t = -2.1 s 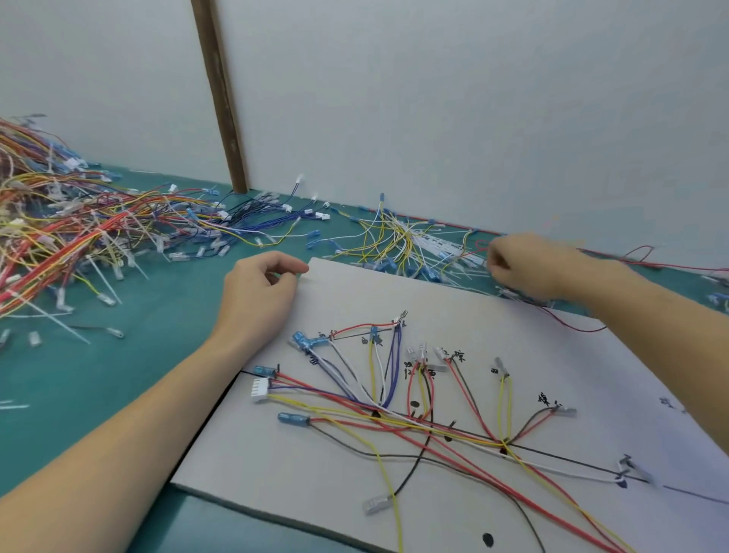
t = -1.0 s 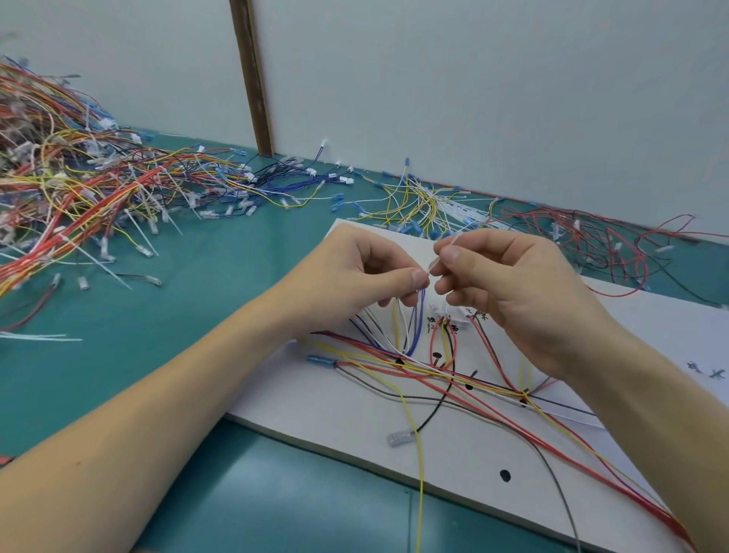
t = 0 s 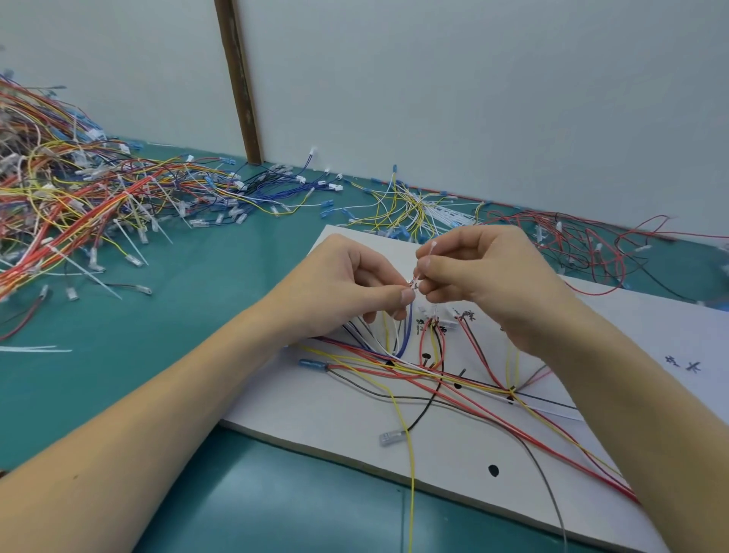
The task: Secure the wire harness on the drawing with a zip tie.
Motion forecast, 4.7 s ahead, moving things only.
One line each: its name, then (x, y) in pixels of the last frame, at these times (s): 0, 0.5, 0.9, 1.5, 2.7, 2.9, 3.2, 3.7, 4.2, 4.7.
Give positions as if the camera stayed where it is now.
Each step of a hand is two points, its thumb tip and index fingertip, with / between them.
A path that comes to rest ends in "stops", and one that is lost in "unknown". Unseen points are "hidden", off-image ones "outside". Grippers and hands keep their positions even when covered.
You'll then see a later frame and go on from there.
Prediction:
white zip tie: (418, 274) (415, 281) (405, 291) (404, 297) (396, 319) (390, 326) (386, 332) (386, 339) (392, 337) (392, 334)
multicolored wire harness: (434, 377) (434, 377) (434, 377) (431, 376) (421, 373) (421, 373) (421, 372) (416, 376) stops
left hand: (407, 294)/(406, 301) (401, 283)/(398, 289) (388, 283)/(391, 286) (372, 375)/(361, 351) (374, 367)/(376, 359) (372, 365)/(376, 359) (369, 364)/(372, 357) (378, 363)/(374, 350) (381, 417)/(400, 410) (373, 387)/(380, 379)
right hand: (421, 269)/(421, 263) (423, 283)/(420, 279) (403, 294)/(402, 296) (407, 296)/(404, 296) (395, 311)/(391, 314) (391, 319)/(388, 313) (389, 325)/(385, 325) (377, 370)/(378, 332) (382, 367)/(378, 333) (383, 355)/(380, 332)

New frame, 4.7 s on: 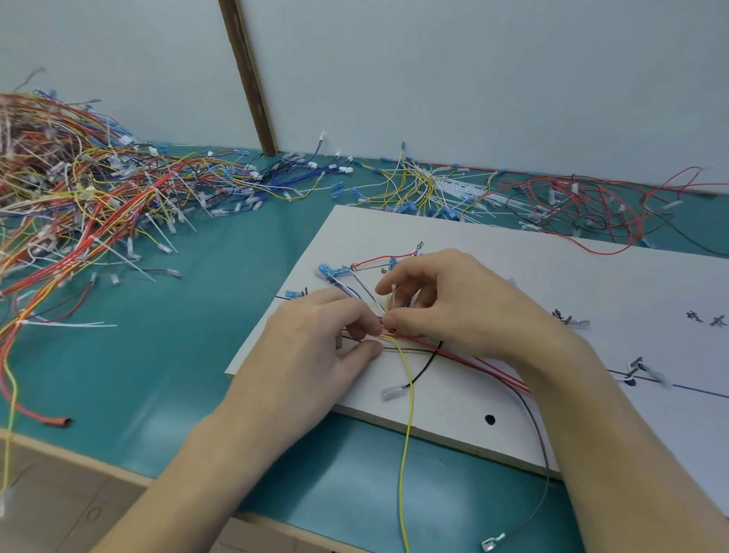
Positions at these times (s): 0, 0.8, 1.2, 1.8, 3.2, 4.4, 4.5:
left hand: (374, 347)/(379, 339) (370, 359)/(387, 350) (375, 353)/(366, 368) (379, 336)/(372, 342) (392, 304)/(377, 304) (388, 310)/(392, 305) (387, 309)/(391, 304)
right hand: (384, 319)/(381, 297) (377, 334)/(375, 300) (384, 334)/(375, 301) (386, 330)/(376, 291) (400, 296)/(389, 286) stops

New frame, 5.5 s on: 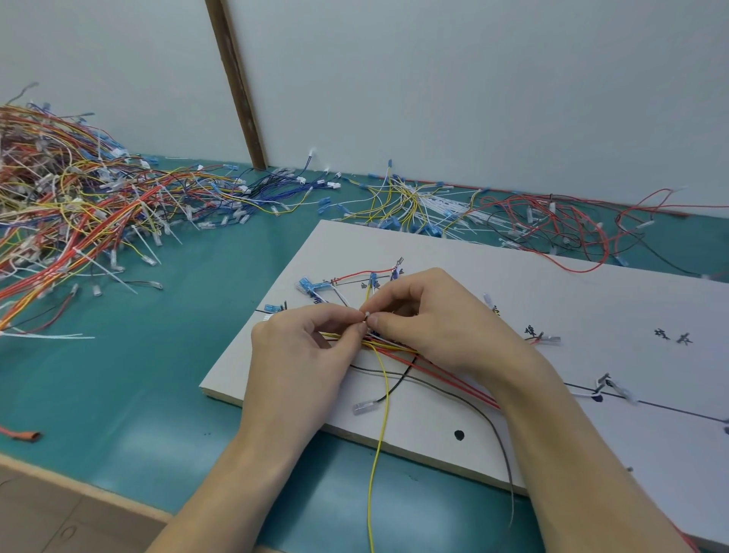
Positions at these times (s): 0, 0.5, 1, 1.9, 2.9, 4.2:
multicolored wire harness: (396, 348) (398, 348) (396, 347) (398, 349) (397, 348) (417, 362)
left hand: (362, 323)/(368, 319) (366, 319)/(362, 315) (378, 316)/(374, 323) (371, 320)/(368, 326) (366, 332)/(359, 334) (356, 373)/(354, 383)
right hand: (370, 315)/(364, 320) (366, 311)/(361, 316) (378, 303)/(377, 314) (374, 292)/(372, 301) (375, 294)/(372, 300) (469, 435)/(491, 434)

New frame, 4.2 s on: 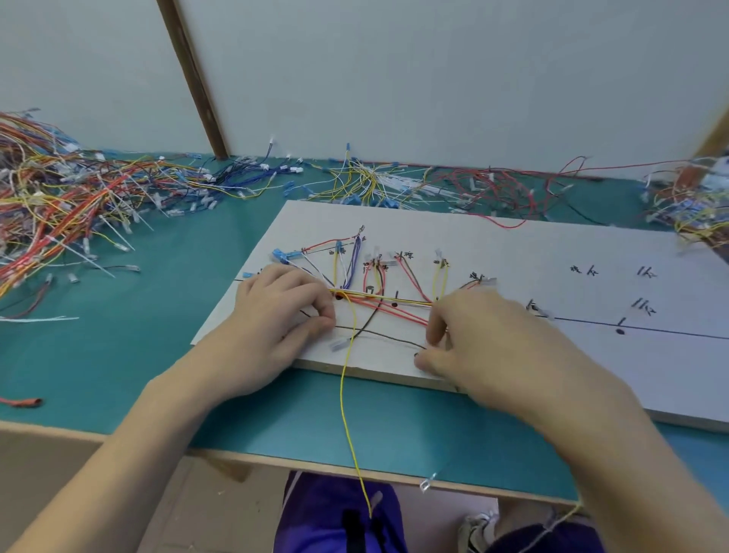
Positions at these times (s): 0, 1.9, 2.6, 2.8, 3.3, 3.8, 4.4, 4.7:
left hand: (329, 317)/(328, 325) (339, 272)/(338, 281) (334, 292)/(332, 286) (335, 296)/(335, 288) (334, 297)/(333, 293) (334, 293)/(331, 288) stops
right hand: (424, 353)/(443, 352) (301, 406)/(319, 424) (335, 256)/(338, 258) (342, 258)/(341, 264) (346, 261)/(335, 262) (414, 186)/(404, 184) (423, 209)/(423, 211) (428, 193)/(442, 203)

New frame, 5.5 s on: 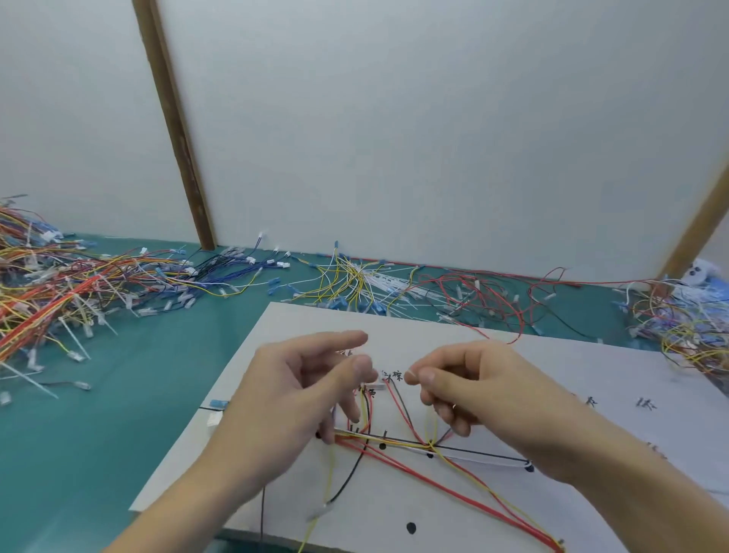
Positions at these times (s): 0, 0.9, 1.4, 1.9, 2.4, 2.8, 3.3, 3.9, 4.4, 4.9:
white zip tie: (393, 377) (378, 373) (412, 342) (409, 360) (398, 394) (382, 409) (385, 413) (377, 420) (364, 414) (343, 368)
left hand: (372, 364)/(368, 341) (374, 345)/(354, 338) (354, 362)/(360, 356) (385, 395)/(391, 383) (379, 398)/(388, 389) (341, 397)/(344, 403) (352, 404)/(350, 400) (349, 408)/(340, 414) (350, 385)/(348, 396) (366, 385)/(354, 374)
right hand: (424, 375)/(411, 385) (373, 357)/(366, 340) (408, 344)/(411, 340) (407, 364)/(413, 363) (402, 385)/(405, 381) (400, 395)/(406, 394) (397, 404)/(404, 398) (394, 413)/(398, 406) (375, 412)/(378, 411) (364, 402)/(366, 395)

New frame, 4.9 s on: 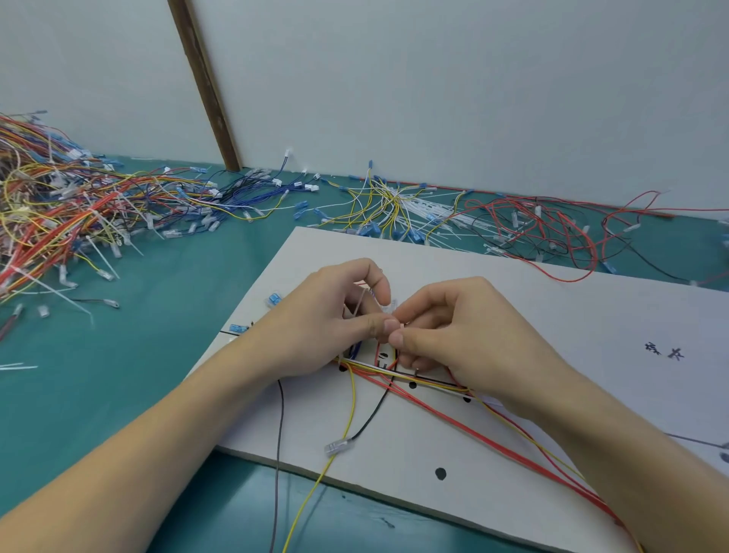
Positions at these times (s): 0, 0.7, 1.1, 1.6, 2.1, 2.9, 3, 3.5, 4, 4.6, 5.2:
white zip tie: (370, 299) (357, 301) (356, 303) (356, 304) (381, 321) (397, 334) stops
left hand: (397, 318)/(383, 306) (381, 338)/(384, 328) (384, 335)/(389, 325) (383, 334)/(389, 326) (386, 329)/(390, 321) (383, 341)/(386, 337) stops
right hand: (394, 337)/(396, 330) (397, 346)/(399, 333) (400, 341)/(399, 337) (400, 341)/(397, 339) (396, 334)/(398, 341) (418, 331)/(423, 339) (417, 337)/(422, 345) (411, 337)/(415, 343) (411, 330)/(417, 337) (410, 333)/(414, 342) (409, 334)/(412, 344)

